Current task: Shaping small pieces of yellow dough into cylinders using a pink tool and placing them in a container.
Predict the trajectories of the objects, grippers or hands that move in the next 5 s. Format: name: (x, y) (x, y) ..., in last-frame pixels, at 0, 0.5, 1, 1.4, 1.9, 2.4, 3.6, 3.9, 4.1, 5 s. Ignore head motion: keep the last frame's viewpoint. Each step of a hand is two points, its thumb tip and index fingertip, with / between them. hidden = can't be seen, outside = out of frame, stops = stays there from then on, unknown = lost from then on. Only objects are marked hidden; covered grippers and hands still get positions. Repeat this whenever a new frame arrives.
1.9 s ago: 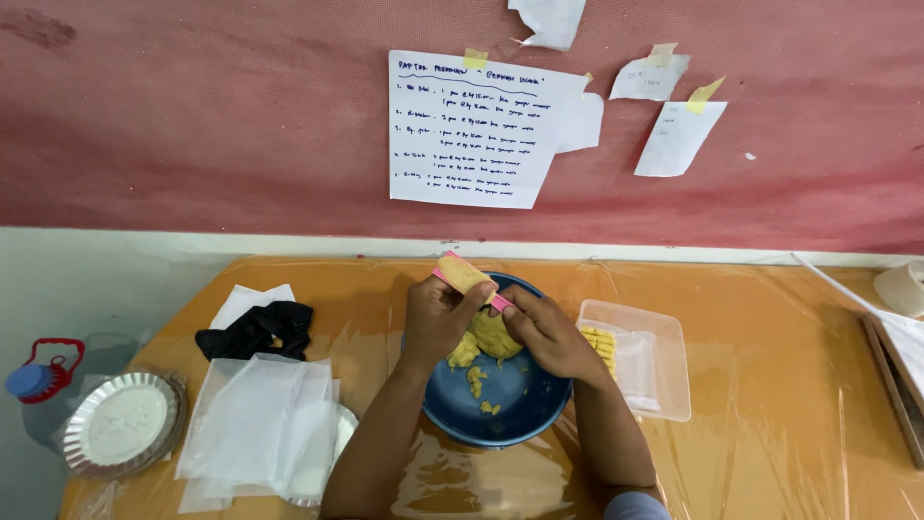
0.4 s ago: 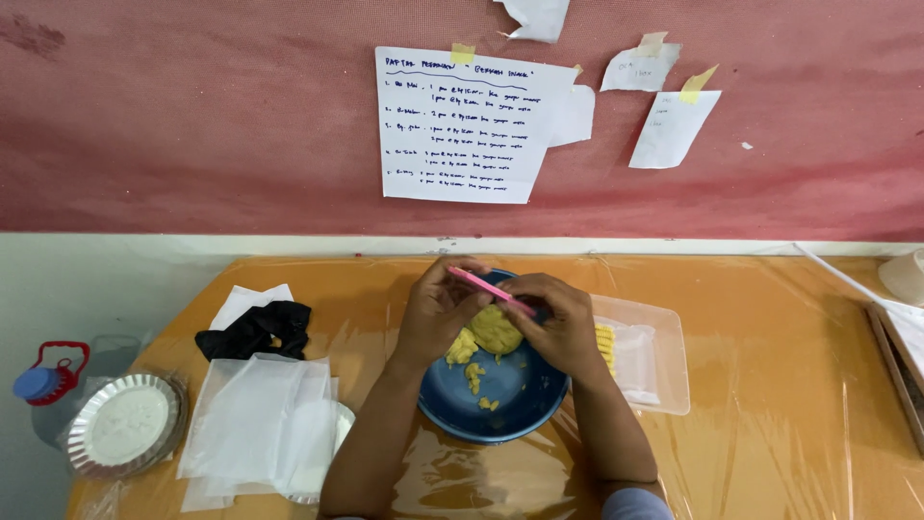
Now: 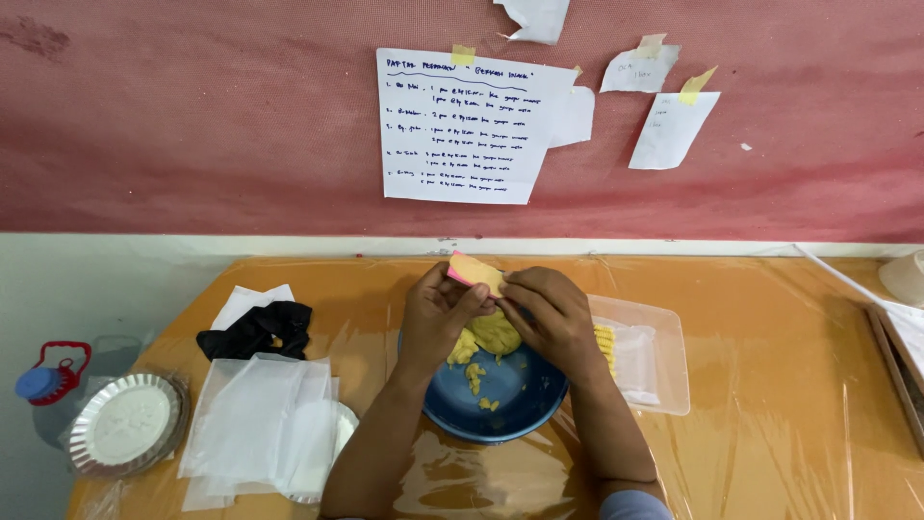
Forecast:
pink plastic paddle tool: (481, 280) (476, 278) (474, 278) (461, 272) (472, 278) (483, 284) (468, 279) stops
small piece of yellow dough: (475, 273) (470, 271) (467, 270) (445, 263) (462, 269) (473, 277) (444, 269) (442, 275) (446, 275) (452, 268)
left hand: (486, 289)/(479, 274) (492, 287)/(476, 271) (487, 281)/(470, 270) (462, 272)/(445, 262) (480, 280)/(464, 269) (493, 290)/(478, 275) (472, 273)/(459, 259) (476, 279)/(458, 264) (478, 277)/(462, 266) (479, 281)/(479, 276)
right hand: (496, 292)/(500, 287) (493, 296)/(492, 300) (493, 299)/(495, 301) (494, 311)/(495, 308) (494, 314)/(507, 309) (502, 290)/(502, 282) (502, 315)/(514, 314) (504, 306)/(506, 286) (507, 297)/(501, 289) (505, 294)/(499, 290)

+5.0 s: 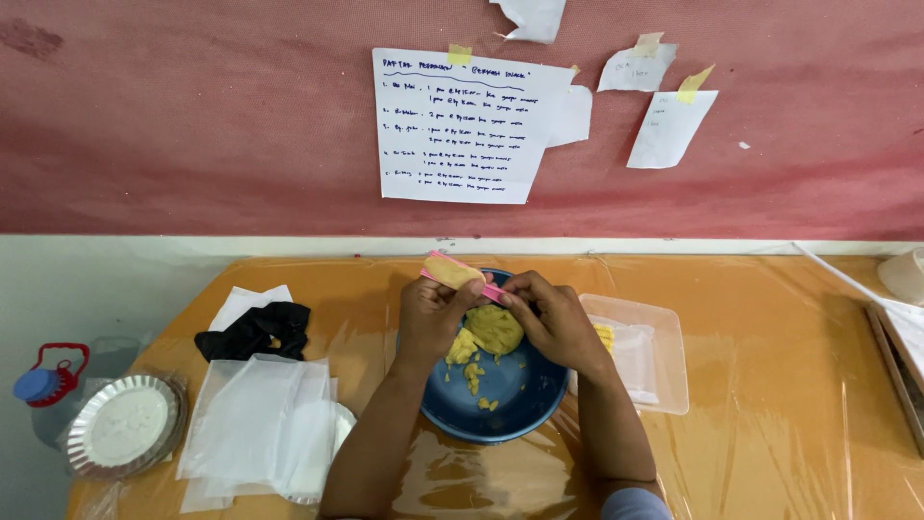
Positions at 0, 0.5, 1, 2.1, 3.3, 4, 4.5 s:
pink plastic paddle tool: (465, 280) (464, 282) (468, 281) (469, 272) (470, 253) (504, 269) (521, 284)
small piece of yellow dough: (453, 272) (452, 275) (459, 273) (460, 265) (464, 239) (509, 262) (527, 280)
left hand: (481, 284)/(480, 279) (481, 289)/(479, 284) (479, 292)/(483, 278) (490, 303)/(370, 231) (476, 279)/(488, 279) (476, 300)/(483, 304) (482, 316)/(490, 316)
right hand: (506, 297)/(501, 293) (508, 299)/(500, 295) (512, 297)/(504, 293) (509, 296)/(496, 292) (480, 298)/(481, 289) (516, 302)/(570, 242) (488, 301)/(557, 221)

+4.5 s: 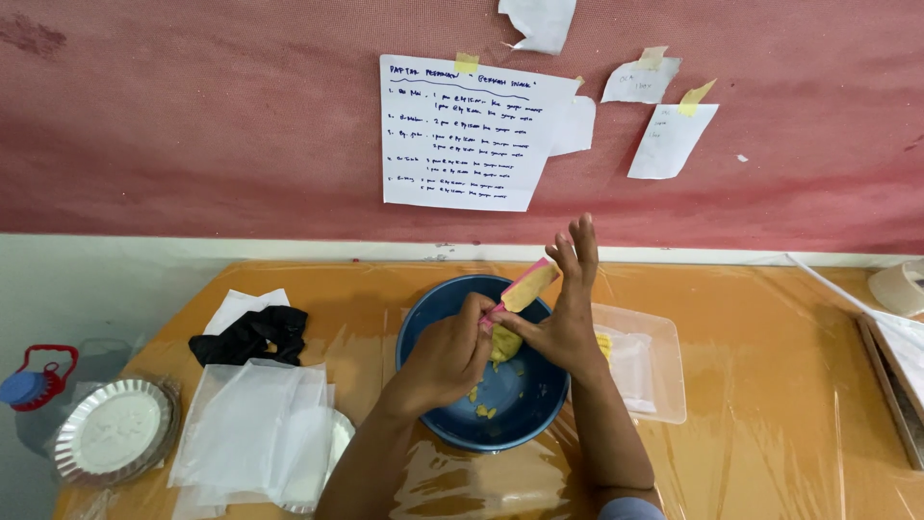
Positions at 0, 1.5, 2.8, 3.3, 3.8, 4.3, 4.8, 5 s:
right hand: (489, 306)/(560, 228) (507, 293)/(584, 216) (521, 281)/(585, 216) (511, 303)/(573, 221) (523, 292)/(580, 219) (542, 279)/(565, 275) (529, 292)/(569, 273) (539, 292)/(562, 289)

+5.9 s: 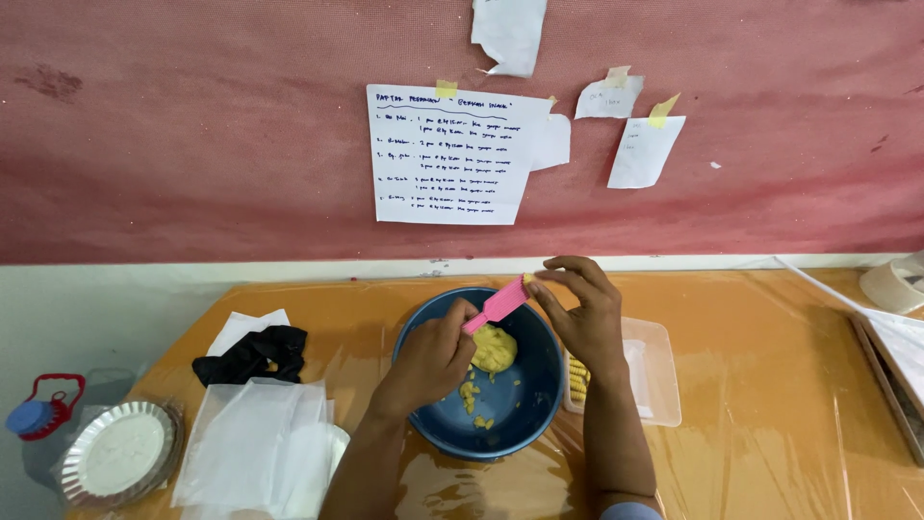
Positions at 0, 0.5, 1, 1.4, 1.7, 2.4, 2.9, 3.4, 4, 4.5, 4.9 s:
pink plastic paddle tool: (500, 305) (498, 303) (482, 291) (492, 297) (488, 298) (487, 301) (485, 303) (484, 302) (477, 304) (462, 289) (467, 287)
small piece of yellow dough: (527, 280) (527, 281) (600, 270) hidden hidden hidden hidden hidden hidden hidden hidden
left hand: (466, 332)/(477, 331) (465, 330)/(476, 330) (452, 329)/(460, 310) (456, 336)/(466, 321) (448, 336)/(462, 329) (446, 340)/(460, 329) (444, 339)/(459, 327) (443, 341)/(460, 329) (438, 344)/(451, 331) (431, 335)/(441, 322) (436, 331)/(446, 320)
right hand: (533, 280)/(538, 276) (523, 289)/(533, 276) (606, 275)/(600, 269) (635, 301)/(637, 294) (616, 386)/(611, 377) (605, 407)/(601, 396) (607, 405)/(606, 401) (611, 405)/(616, 394) (600, 380)/(608, 392) (497, 401)/(486, 385) (488, 400)/(472, 386)

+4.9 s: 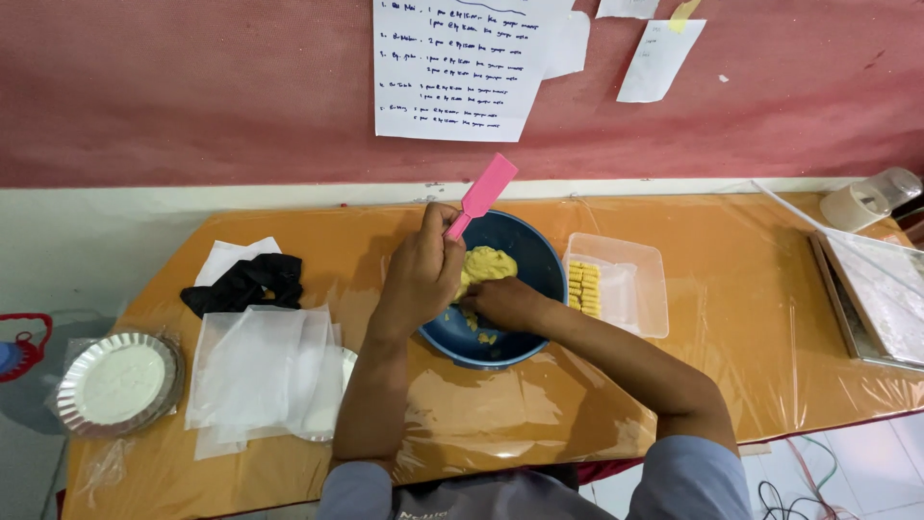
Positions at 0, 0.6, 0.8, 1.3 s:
pink plastic paddle tool: (482, 195) (476, 192) (481, 199) (458, 210)
small piece of yellow dough: hidden hidden (502, 263) (521, 224)
left hand: (452, 241)/(460, 231) (448, 240)/(463, 223) (454, 243)/(469, 238) (499, 247)/(462, 243)
right hand: (482, 320)/(467, 307) (481, 308)/(471, 294) (500, 275)/(490, 251) (515, 232)/(513, 214)

